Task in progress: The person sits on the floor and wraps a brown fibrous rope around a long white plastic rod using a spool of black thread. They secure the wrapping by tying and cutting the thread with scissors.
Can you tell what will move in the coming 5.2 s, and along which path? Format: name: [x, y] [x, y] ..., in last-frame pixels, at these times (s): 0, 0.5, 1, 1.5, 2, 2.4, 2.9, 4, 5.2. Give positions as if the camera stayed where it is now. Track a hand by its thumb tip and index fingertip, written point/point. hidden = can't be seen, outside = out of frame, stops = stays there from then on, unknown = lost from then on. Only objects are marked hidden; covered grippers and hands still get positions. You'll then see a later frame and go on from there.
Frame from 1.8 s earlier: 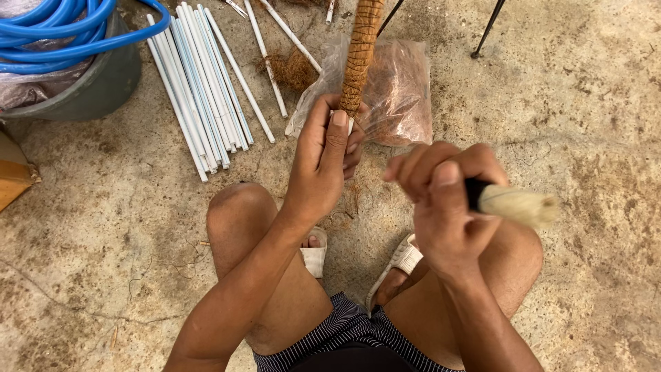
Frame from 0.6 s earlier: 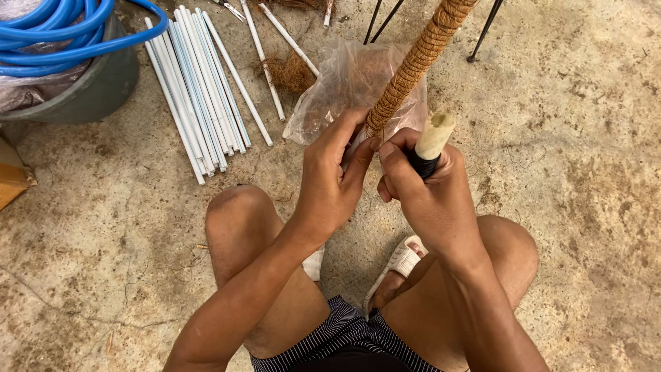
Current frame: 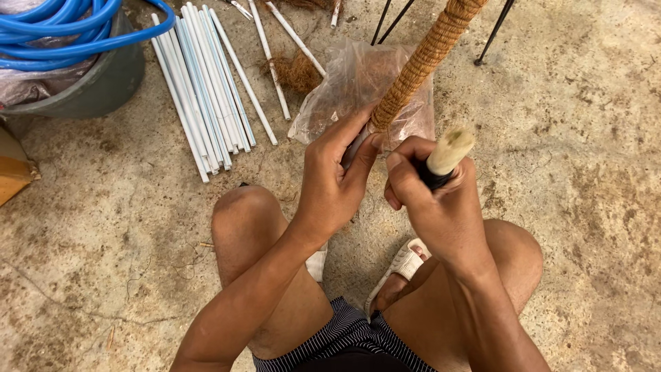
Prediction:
white rod wrapped in brown fiber: [423, 60] [408, 61] [411, 62] [403, 61] [489, 92] [511, 122] [505, 113] [532, 158] [465, 88]
cream tube spool with black thread: [436, 173] [421, 158] [411, 163] [426, 194] [443, 152] [418, 147] [410, 144] [400, 198] [376, 210]
left hand: [379, 143]/[375, 104] [369, 141]/[369, 103] [372, 134]/[372, 96] [391, 142]/[360, 94] [375, 150]/[381, 156] [365, 151]/[395, 178] [369, 155]/[396, 175] [398, 184]/[406, 235] [354, 145]/[383, 147]
right hand: [394, 161]/[387, 178] [384, 151]/[380, 171] [377, 147]/[371, 166] [400, 178]/[397, 160] [439, 150]/[425, 149] [434, 175]/[411, 140] [422, 144]/[402, 142] [397, 176]/[367, 163] [412, 198]/[387, 206]

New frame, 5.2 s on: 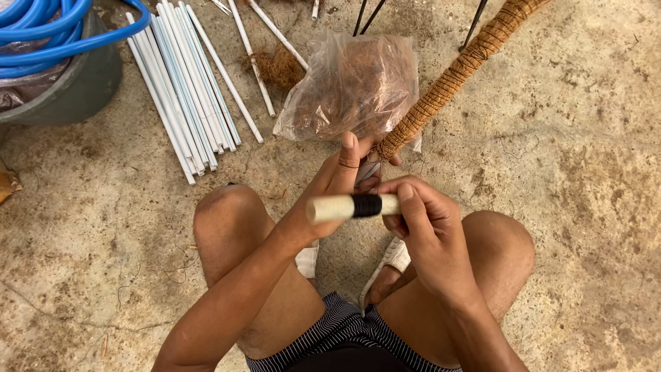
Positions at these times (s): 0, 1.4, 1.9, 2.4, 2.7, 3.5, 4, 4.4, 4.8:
white rod wrapped in brown fiber: [452, 79] [514, 158] [515, 159] [429, 74] [427, 72] [428, 75] [445, 83] [399, 67] [370, 59]
cream tube spool with black thread: [366, 206] [410, 164] [395, 182] [363, 137] [362, 139] [391, 176] [432, 193] [462, 202] [497, 198]
left hand: [341, 141]/[373, 141] [371, 167]/[383, 211] [386, 176]/[402, 201] [357, 141]/[375, 134] [351, 136]/[373, 150] [358, 140]/[368, 167] [375, 161]/[388, 162] [383, 155]/[384, 122] [380, 153]/[388, 124]
right hand: [402, 193]/[377, 201] [444, 130]/[426, 138] [425, 142]/[423, 146] [366, 192]/[367, 190] [362, 184]/[361, 194] [397, 203]/[396, 188] [397, 177]/[406, 186] [427, 182]/[425, 190] [454, 174]/[453, 194]

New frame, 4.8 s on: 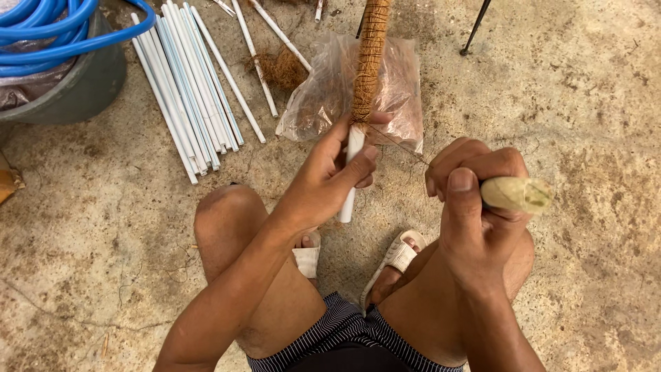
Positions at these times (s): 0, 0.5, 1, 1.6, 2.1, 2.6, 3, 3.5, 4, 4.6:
white rod wrapped in brown fiber: [370, 57] [365, 51] [393, 62] [398, 62] [380, 64] [345, 158] [316, 155] [294, 154] [298, 150] [320, 159]
cream tube spool with black thread: [496, 194] [486, 175] [421, 174] [433, 180] [387, 185] [359, 244] [344, 235] [334, 215] [337, 212] [345, 212]
left hand: [380, 150]/[387, 121] [367, 135]/[379, 128] [368, 145]/[372, 146] [372, 148]/[376, 146] [349, 148]/[364, 150] [354, 229]/[360, 227] [329, 218]/[335, 221] [314, 214]/[318, 212] [313, 206]/[317, 206] [324, 208]/[327, 205]
right hand: [452, 171]/[452, 190] [446, 160]/[447, 189] [394, 160]/[396, 177] [395, 170]/[397, 194] [365, 183]/[363, 197] [350, 245]/[352, 246] [334, 236]/[340, 240] [319, 215]/[322, 217] [320, 206]/[324, 211] [334, 217]/[337, 225]

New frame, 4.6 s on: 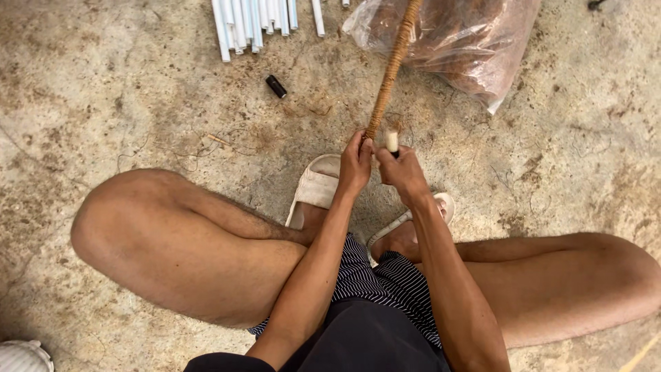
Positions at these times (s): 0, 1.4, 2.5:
white rod wrapped in brown fiber: [391, 72] [408, 76] [390, 84]
left hand: [370, 136]/[372, 132] [377, 147]/[372, 129] [357, 146]/[354, 143]
right hand: [378, 151]/[379, 161] [380, 155]/[379, 164] [394, 143]/[382, 153]

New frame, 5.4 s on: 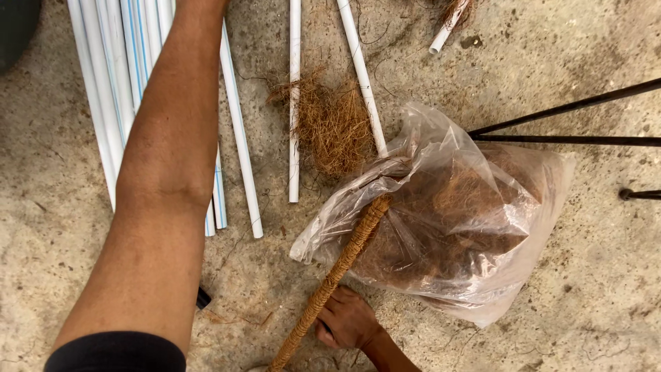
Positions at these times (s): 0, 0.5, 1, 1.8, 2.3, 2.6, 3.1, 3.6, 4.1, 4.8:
scissors with a white tube handle: hidden hidden hidden [281, 360] outside outside outside [333, 365] [324, 368] outside
right hand: [319, 324]/[315, 310] [316, 326]/[312, 312] [319, 315]/[316, 294] outside outside/[311, 366] outside outside outside/[324, 371] outside/[328, 365] outside

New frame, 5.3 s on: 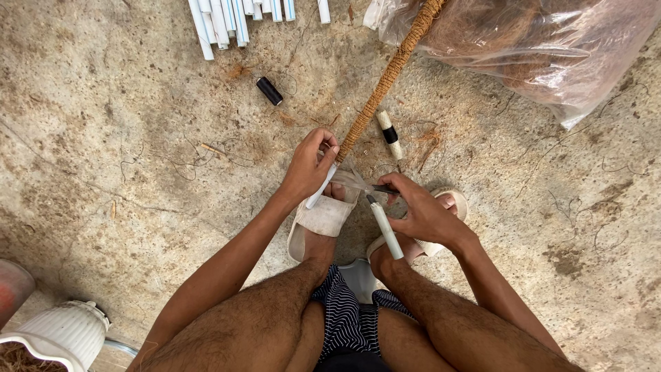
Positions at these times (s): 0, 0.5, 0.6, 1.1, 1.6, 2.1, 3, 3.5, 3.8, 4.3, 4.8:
white rod wrapped in brown fiber: [385, 83] [390, 86] [390, 86] [381, 81] [385, 78] [380, 80] [373, 81] [374, 80] [377, 74] [390, 66] [404, 61]
scissors with a white tube handle: [368, 189] [360, 189] [360, 188] [358, 190] [354, 186] [350, 174] [366, 172] [372, 163] [381, 157] [381, 164] [384, 176]
left hand: [338, 149]/[335, 147] [330, 146]/[333, 144] [329, 147]/[332, 147] [321, 147]/[324, 141] [332, 142]/[329, 136] [320, 135]/[318, 140] [324, 142]/[320, 145] [324, 141]/[318, 140] [329, 143]/[325, 144] [358, 154]/[349, 157] [350, 138]/[348, 147]
right hand: [380, 222]/[379, 188] [373, 221]/[375, 187] [371, 224]/[374, 186] [370, 233]/[373, 187] [369, 230]/[368, 181] [367, 210]/[366, 169] [377, 192]/[381, 168] [376, 175]/[380, 161] [397, 162]/[375, 169] [391, 161]/[372, 183] [395, 171]/[377, 195]

